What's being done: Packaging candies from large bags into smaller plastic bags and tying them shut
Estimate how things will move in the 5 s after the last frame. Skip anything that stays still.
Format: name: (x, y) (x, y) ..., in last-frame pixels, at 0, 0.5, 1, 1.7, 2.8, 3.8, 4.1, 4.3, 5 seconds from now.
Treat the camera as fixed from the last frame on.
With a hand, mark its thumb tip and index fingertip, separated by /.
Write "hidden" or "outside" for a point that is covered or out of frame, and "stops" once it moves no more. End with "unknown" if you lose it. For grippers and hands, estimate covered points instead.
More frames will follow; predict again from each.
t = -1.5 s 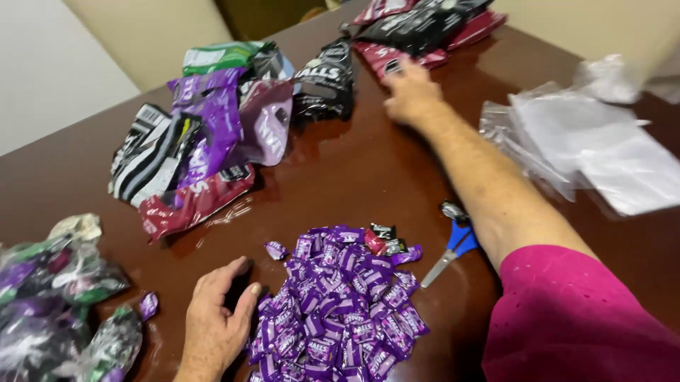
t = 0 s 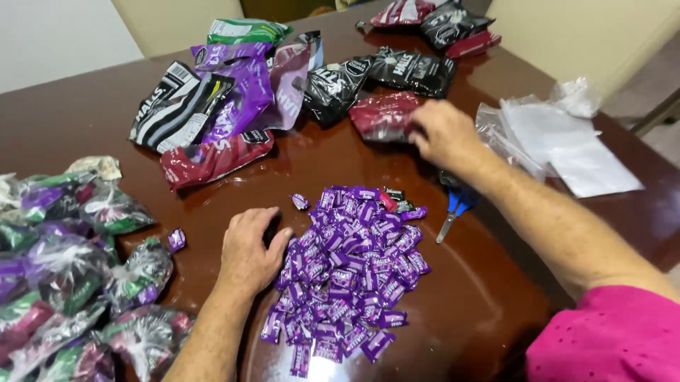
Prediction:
dark red Halls candy bag: (385, 117) hidden hidden outside outside (282, 342) (298, 321) (317, 335) (299, 342)
blue-handled scissors: (452, 213) (452, 213) hidden hidden (454, 254) (504, 299) (512, 291) (509, 293) (506, 283)
pile of purple wrapped candies: (345, 271) (345, 271) (321, 275) (361, 291) stops
left hand: (290, 230)/(278, 207) (306, 269)/(268, 196) (320, 303)/(297, 239) outside outside (255, 311)/(234, 326) (264, 285)/(260, 287) (309, 297)/(299, 308) (293, 278)/(295, 285)

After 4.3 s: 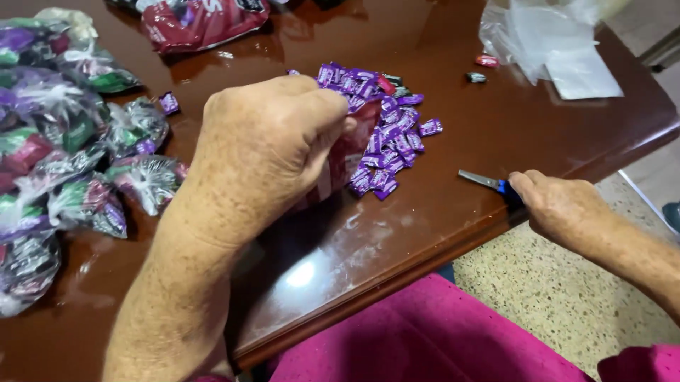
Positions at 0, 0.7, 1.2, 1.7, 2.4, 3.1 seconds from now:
dark red Halls candy bag: (342, 157) (329, 153) (317, 154) (319, 183) (311, 195) (316, 187)
blue-handled scissors: (495, 185) (493, 175) (476, 326) (461, 301) (451, 132) (423, 138)
left hand: (336, 121)/(327, 129) (328, 88)/(328, 98) (315, 88)/(316, 99) (337, 123)/(311, 137) (351, 136)/(329, 148) (345, 132)/(337, 133)
right hand: (541, 206)/(519, 189) (528, 202)/(521, 197) (512, 342)/(465, 333) (478, 310)/(460, 326) (496, 166)/(447, 101) (470, 162)/(420, 134)

